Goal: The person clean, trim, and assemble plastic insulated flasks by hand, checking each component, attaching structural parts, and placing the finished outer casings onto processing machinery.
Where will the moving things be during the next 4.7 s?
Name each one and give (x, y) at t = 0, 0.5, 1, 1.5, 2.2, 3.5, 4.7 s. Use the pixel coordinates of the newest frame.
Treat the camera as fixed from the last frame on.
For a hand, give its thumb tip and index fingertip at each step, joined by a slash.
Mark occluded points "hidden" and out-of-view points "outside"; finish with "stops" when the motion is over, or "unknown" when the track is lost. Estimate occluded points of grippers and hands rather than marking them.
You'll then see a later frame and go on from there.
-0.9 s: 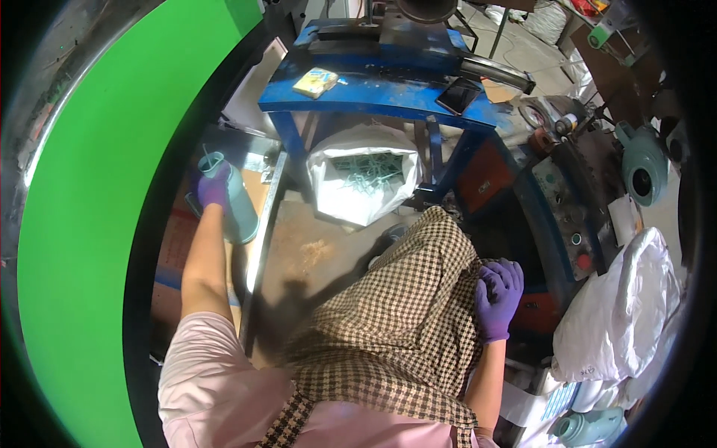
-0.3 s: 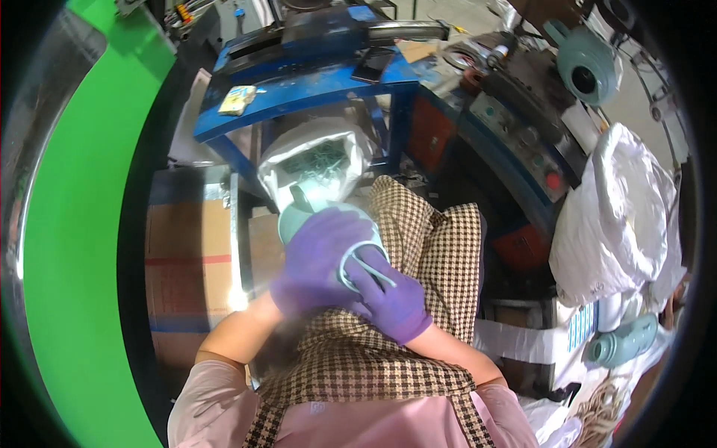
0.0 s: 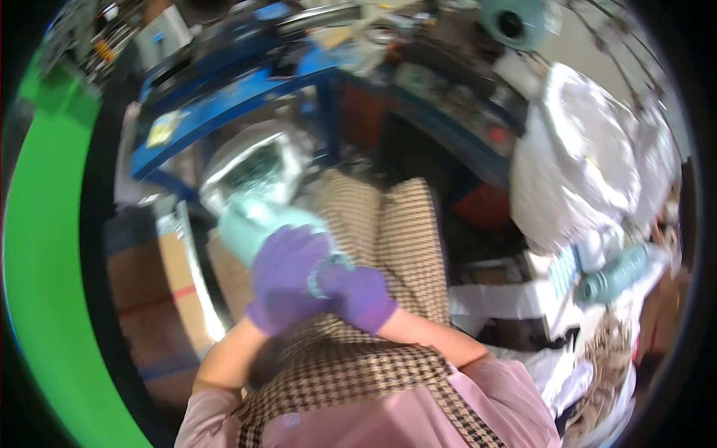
teal plastic flask casing: (274, 237) (271, 219) (281, 220) (279, 221) (275, 220) (264, 195) (264, 219)
yellow-handled trimming knife: hidden (597, 171) (579, 154) (606, 128) (379, 264) (330, 283) (595, 148)
left hand: (336, 278)/(327, 245) (285, 243)/(261, 208) (302, 252)/(284, 216) (299, 249)/(278, 214) (332, 256)/(311, 224) (271, 219)/(251, 197) (273, 225)/(252, 193)
right hand: (325, 295)/(317, 279) (587, 156)/(586, 142) (582, 155)/(585, 156) (605, 136)/(607, 129) (385, 266)/(377, 256) (339, 286)/(316, 256) (535, 140)/(539, 142)

